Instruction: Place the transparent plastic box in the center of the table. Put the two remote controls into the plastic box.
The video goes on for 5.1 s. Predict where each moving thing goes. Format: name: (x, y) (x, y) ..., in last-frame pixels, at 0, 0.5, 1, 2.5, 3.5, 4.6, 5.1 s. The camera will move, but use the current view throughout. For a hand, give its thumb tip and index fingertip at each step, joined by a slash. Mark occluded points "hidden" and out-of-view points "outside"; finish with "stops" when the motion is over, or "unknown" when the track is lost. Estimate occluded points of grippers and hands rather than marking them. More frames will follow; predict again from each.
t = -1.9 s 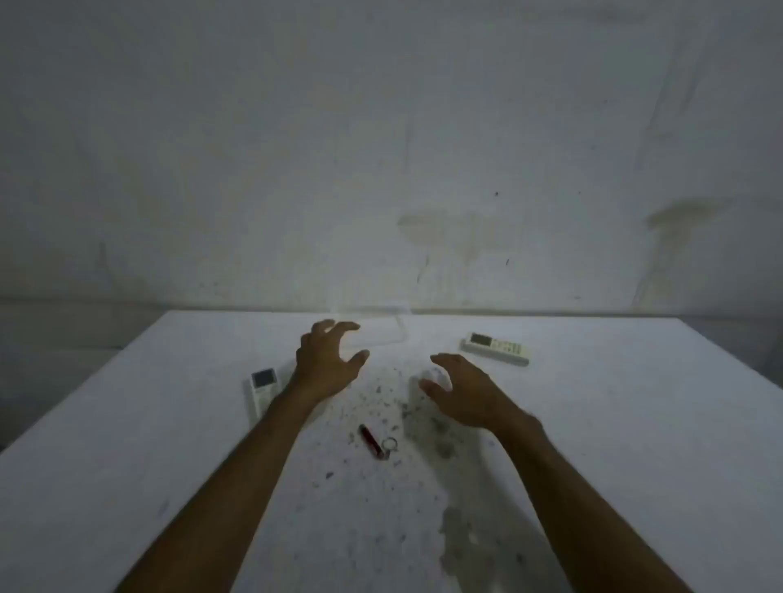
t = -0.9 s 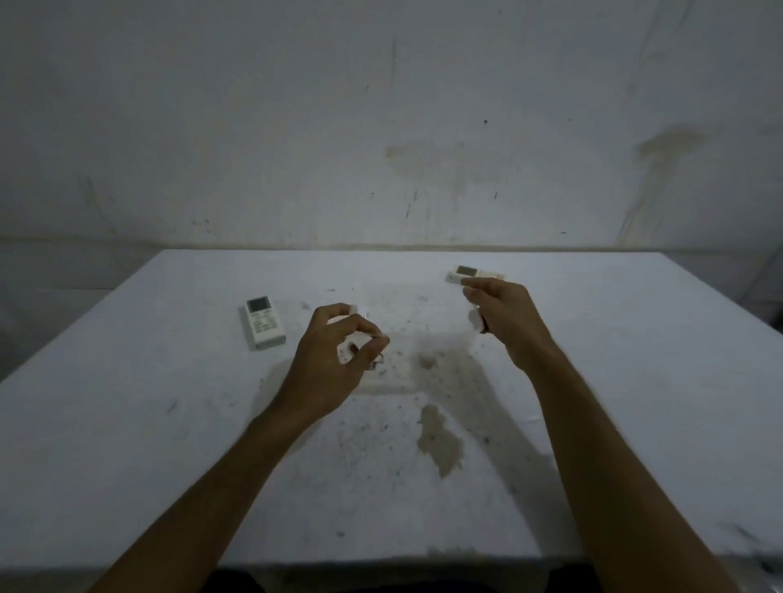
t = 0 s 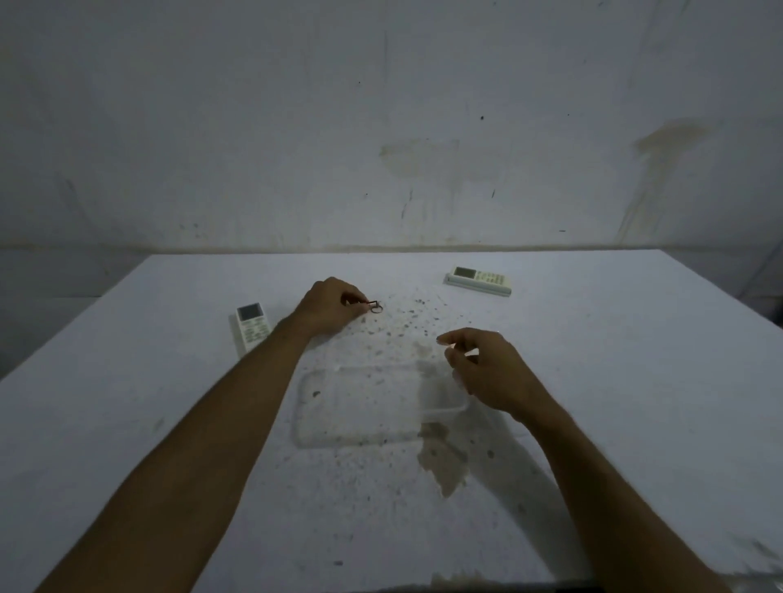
cream remote control: (478, 281) (478, 281) (474, 281) (376, 295) (388, 375) stops
white remote control: (252, 328) (252, 328) (252, 328) (252, 328) (252, 328) (289, 292) (379, 340)
left hand: (368, 306)/(367, 305) (376, 347)/(375, 321) (400, 338)/(396, 331) (347, 292)/(371, 317) (376, 416)/(358, 341) (288, 314)/(263, 285) (358, 359)/(343, 297)
right hand: (451, 345)/(440, 336) (463, 312)/(465, 312) (475, 290)/(489, 281) (377, 324)/(371, 272) (387, 381)/(382, 359) (412, 329)/(416, 313) (399, 351)/(393, 317)

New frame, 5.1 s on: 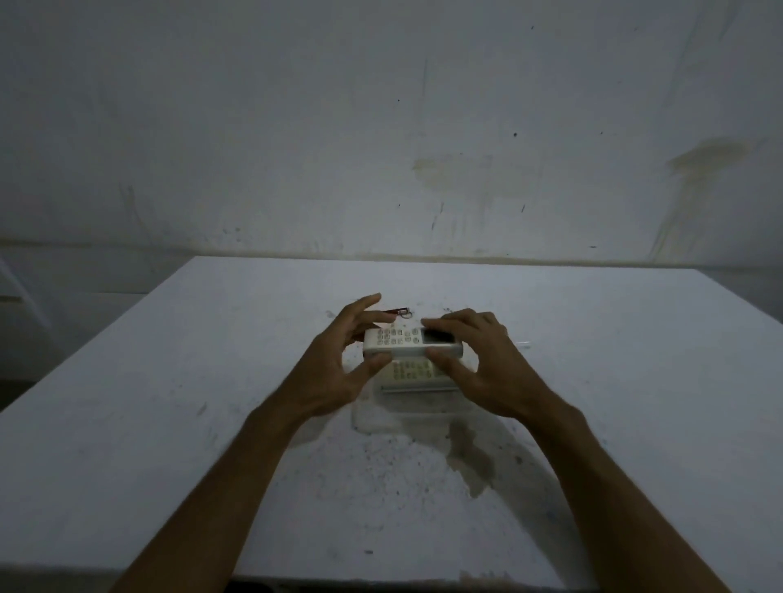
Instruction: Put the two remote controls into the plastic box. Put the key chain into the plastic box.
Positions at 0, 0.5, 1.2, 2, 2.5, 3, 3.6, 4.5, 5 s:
white remote control: (412, 341) (435, 384) (427, 398) stops
red key chain: (398, 312) (398, 312) (398, 312) (398, 312) (398, 312) (403, 310) (415, 287) (442, 289) (460, 349)
left hand: (392, 358)/(380, 298) (409, 423)/(396, 341) (406, 380)/(398, 359) (390, 376)/(403, 361) (392, 379)/(407, 356) (393, 307)/(397, 302) (405, 294)/(408, 292) (433, 275)/(436, 278) (455, 340)/(455, 335)
right hand: (432, 351)/(426, 319) (451, 379)/(437, 356) (462, 362)/(462, 356) (456, 380)/(454, 366) (454, 397)/(456, 367) (471, 315)/(460, 316) (431, 285)/(429, 273) (454, 279)/(449, 284) (471, 330)/(461, 321)

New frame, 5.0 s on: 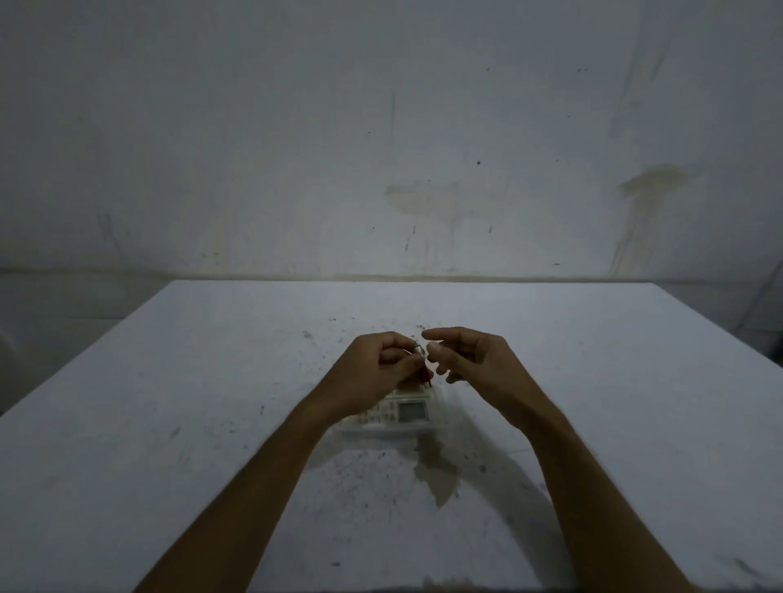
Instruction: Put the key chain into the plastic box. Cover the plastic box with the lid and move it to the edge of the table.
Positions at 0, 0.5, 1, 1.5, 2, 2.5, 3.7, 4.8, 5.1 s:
transparent plastic lid: (504, 431) (504, 431) (504, 431) (504, 431) (509, 433) (515, 435) (400, 380) (395, 395) (404, 394)
red key chain: (422, 364) (437, 372) (442, 399) (439, 410) stops
left hand: (418, 356)/(420, 351) (437, 368)/(434, 358) (424, 428)/(406, 361) (422, 428)/(408, 374) (420, 426)/(407, 370) (445, 437)/(412, 373) (338, 346)/(351, 355) (368, 375)/(371, 349) (431, 411)/(417, 364)
right hand: (432, 345)/(424, 337) (449, 357)/(434, 363) (432, 377)/(435, 378) (433, 390)/(434, 379) (435, 386)/(436, 380) (469, 435)/(517, 394) (468, 385)/(471, 368) (456, 386)/(461, 368) (459, 377)/(458, 369)

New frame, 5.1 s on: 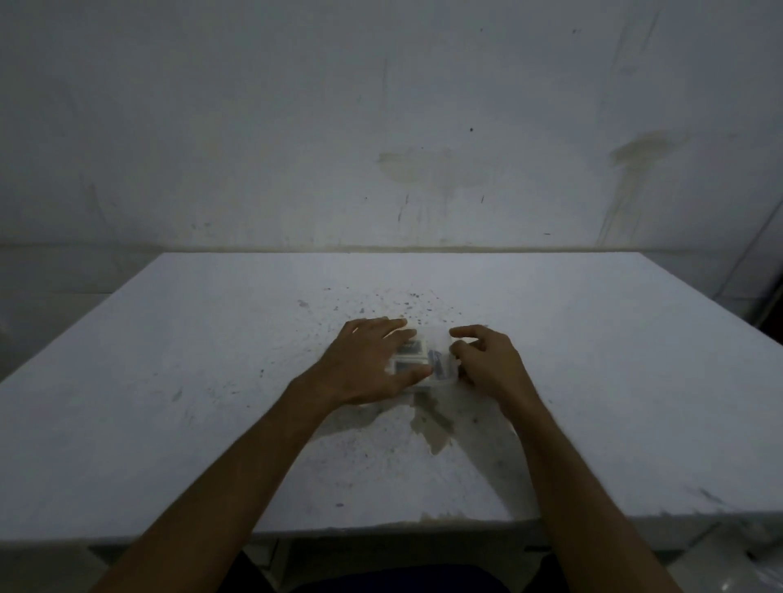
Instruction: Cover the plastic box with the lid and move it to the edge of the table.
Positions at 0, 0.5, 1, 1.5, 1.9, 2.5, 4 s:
left hand: (428, 368)/(413, 327) (431, 371)/(416, 324) (432, 376)/(418, 326) (435, 378)/(418, 327) (435, 387)/(418, 327) (405, 382)/(384, 327) (386, 344)/(354, 318)
right hand: (454, 337)/(452, 331) (444, 329)/(449, 346) (456, 373)/(453, 370) (450, 336)/(450, 347) (424, 329)/(428, 341) (438, 336)/(438, 326) (434, 338)/(434, 341)

